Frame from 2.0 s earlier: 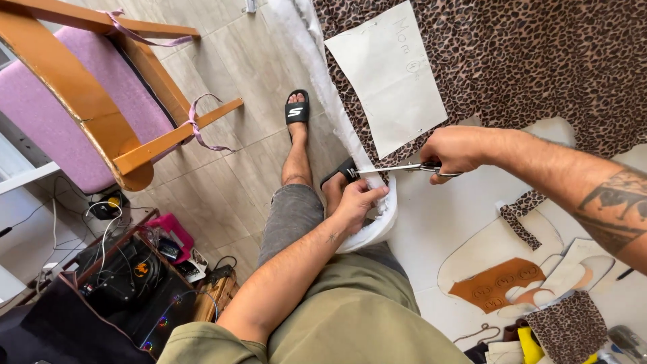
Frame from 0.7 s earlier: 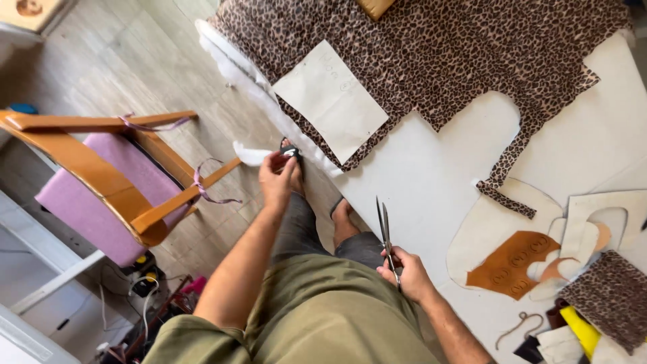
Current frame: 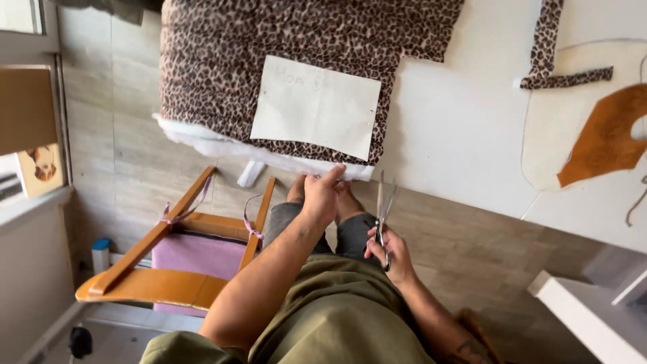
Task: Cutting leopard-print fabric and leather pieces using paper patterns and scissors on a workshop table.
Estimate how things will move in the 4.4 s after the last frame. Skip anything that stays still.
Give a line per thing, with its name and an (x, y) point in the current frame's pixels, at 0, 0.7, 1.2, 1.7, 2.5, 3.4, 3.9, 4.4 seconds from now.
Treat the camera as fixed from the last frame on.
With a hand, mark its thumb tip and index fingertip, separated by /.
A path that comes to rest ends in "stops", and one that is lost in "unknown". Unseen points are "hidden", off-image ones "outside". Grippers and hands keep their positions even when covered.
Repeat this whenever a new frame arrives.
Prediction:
metal scissors: (381, 224) (369, 197) (366, 190) (366, 185) (369, 174) (370, 167) (375, 155) (377, 142)
leopard-print quilted fabric: (308, 30) (302, 43) (297, 47) (260, 52) stops
left hand: (343, 161)/(330, 164) (368, 164)/(358, 178) (370, 166)/(357, 180) (368, 164)/(356, 176) (363, 160)/(349, 179) (363, 163)/(346, 181) (357, 164)/(345, 185) (357, 162)/(339, 182)
right hand: (370, 238)/(369, 231) (354, 214)/(354, 213) (349, 207)/(355, 206) (351, 204)/(354, 203) (351, 197)/(353, 196) (353, 187)/(356, 187) (358, 178)/(360, 182) (360, 163)/(365, 173)

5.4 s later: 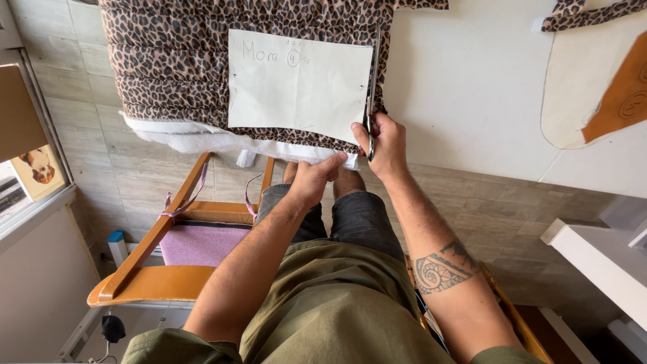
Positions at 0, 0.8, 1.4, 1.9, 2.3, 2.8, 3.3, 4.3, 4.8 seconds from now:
metal scissors: (371, 96) (421, 145) (429, 86) (406, 56) (408, 53) (395, 50) (376, 49) (349, 43) (323, 39)
leopard-print quilted fabric: (263, 16) outside outside outside outside outside outside outside outside
left hand: (346, 154)/(332, 171) (348, 155)/(341, 154) (337, 120)/(322, 137) (335, 121)/(319, 134) (334, 124)/(321, 137) (331, 122)/(321, 131) (333, 123)/(325, 133) (326, 121)/(320, 134) (322, 121)/(316, 136)
right hand: (354, 124)/(363, 136) (418, 174)/(417, 168) (448, 111)/(446, 104) (427, 77)/(425, 68) (431, 74)/(430, 65) (419, 71)/(417, 62) (398, 69)/(398, 60) (373, 66)/(376, 55) (345, 59)/(346, 47)

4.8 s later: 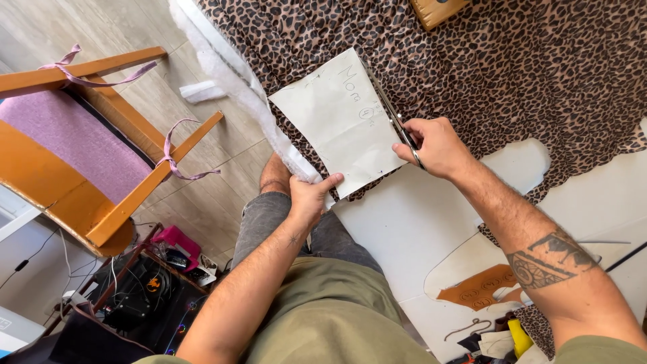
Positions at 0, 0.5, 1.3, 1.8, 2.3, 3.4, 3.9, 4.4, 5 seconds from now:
metal scissors: (396, 119) (396, 113) (393, 109) (393, 109) (385, 95) (384, 269) (377, 259) (372, 263) (346, 240)
leopard-print quilted fabric: (470, 76) (469, 74) (473, 68) (471, 68) (478, 64) (462, 77) (462, 77) (462, 77) (466, 99)
left hand: (348, 168)/(330, 170) (316, 186)/(308, 190) (307, 85)/(309, 71) (304, 85)/(306, 73) (303, 87)/(305, 75) (276, 117)/(229, 95) (288, 137)/(252, 118) (327, 192)/(317, 188) (330, 196)/(314, 190)
right hand: (398, 147)/(402, 138) (399, 141)/(400, 133) (395, 139)/(400, 132) (396, 137)/(402, 134) (385, 124)/(391, 121) (383, 292)/(385, 289) (378, 286)/(377, 276) (370, 288)/(369, 279) (337, 266)/(340, 260)

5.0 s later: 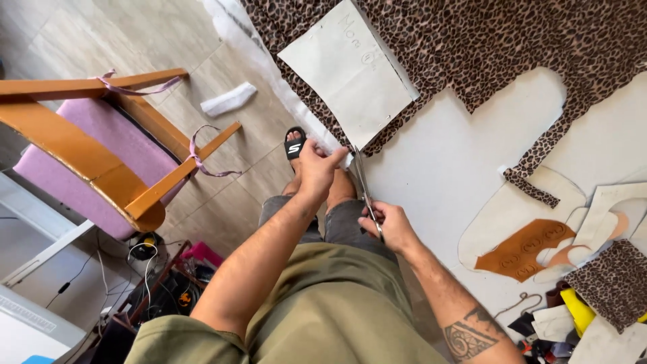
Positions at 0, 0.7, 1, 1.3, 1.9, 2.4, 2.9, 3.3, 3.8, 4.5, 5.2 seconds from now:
metal scissors: (366, 195) (361, 179) (360, 179) (360, 176) (356, 163) (351, 149) (342, 132) (330, 111) (323, 100) (315, 87) (287, 77)
long white padded fabric strip: hidden hidden hidden hidden (317, 119) (321, 117) (324, 117) (327, 117) (331, 116) (328, 116) (294, 120)
leopard-print quilted fabric: (465, 40) (465, 37) (461, 36) (462, 29) (462, 22) (461, 14) (458, 13) (454, 15) (458, 13) (462, 14) (444, 18)
left hand: (345, 148)/(329, 146) (342, 150)/(327, 148) (340, 152)/(325, 146) (338, 148)/(324, 140) (337, 149)/(322, 138) (336, 153)/(322, 143) (334, 154)/(319, 145) (327, 155)/(313, 146) (335, 157)/(322, 148) (332, 161)/(318, 151) (317, 171)/(301, 160)
right hand: (360, 221)/(362, 216) (354, 202)/(360, 197) (357, 201)/(362, 198) (357, 200)/(362, 196) (355, 187)/(360, 185) (351, 175)/(358, 173) (348, 158)/(353, 159) (339, 141)/(346, 139) (332, 123)/(341, 119) (329, 109)/(338, 108) (298, 100)/(313, 93)

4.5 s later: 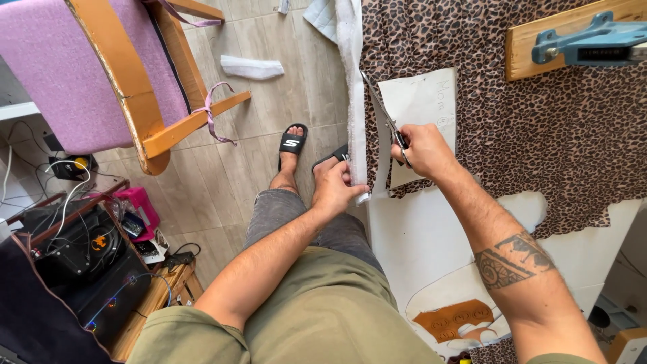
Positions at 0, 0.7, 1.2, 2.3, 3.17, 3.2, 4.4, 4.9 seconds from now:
metal scissors: (389, 122) (378, 104) (391, 228) (373, 215) (374, 179) (375, 174) (349, 88) (356, 86)
long white padded fabric strip: (360, 140) (334, 130) (293, 107) (494, 255) stops
leopard-print quilted fabric: (516, 126) (507, 124) (517, 113) (517, 113) (521, 118) (524, 119) (483, 25) (481, 23)
left hand: (367, 188)/(356, 173) (354, 193)/(343, 176) (325, 178)/(306, 160) (364, 73)/(377, 49) (361, 65)/(362, 66) (362, 64)/(363, 65) (400, 64)/(394, 66) (401, 63)/(393, 65)
right hand: (392, 147)/(399, 149) (378, 128)/(389, 128) (388, 246)/(391, 239) (364, 241)/(365, 235) (355, 197)/(356, 195) (352, 192)/(354, 192) (328, 81)/(328, 87) (336, 77)/(336, 85)

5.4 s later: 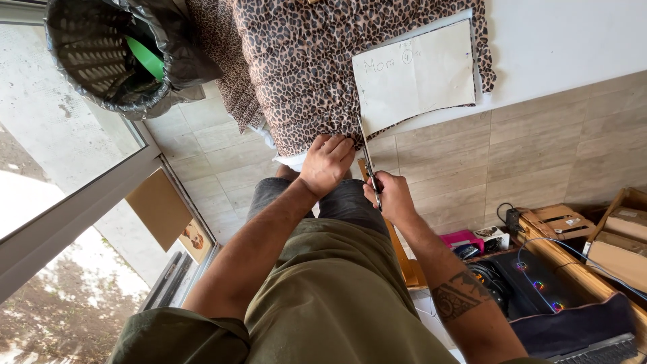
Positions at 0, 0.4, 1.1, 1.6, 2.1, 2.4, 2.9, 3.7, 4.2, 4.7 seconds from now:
metal scissors: (369, 164) (365, 149) (364, 143) (362, 147) (362, 131) (363, 127) (365, 120) (361, 116) (358, 97) (360, 102)
leopard-print quilted fabric: (308, 61) (306, 59) (301, 58) (295, 59) (293, 55) (293, 53) (289, 52) stops
left hand: (353, 150)/(353, 151) (350, 153)/(353, 152) (345, 151)/(348, 150) (341, 156)/(343, 152) (341, 156)/(343, 154) (339, 154)/(340, 152) (336, 156)/(336, 153) (331, 156)/(332, 154) stops
right hand: (364, 189)/(368, 187) (358, 172)/(363, 170) (355, 164)/(360, 164) (353, 174)/(357, 175) (355, 153)/(357, 157) (354, 148)/(358, 154) (357, 139)/(361, 145) (348, 139)/(355, 147) (349, 122)/(355, 130) (352, 124)/(355, 129)

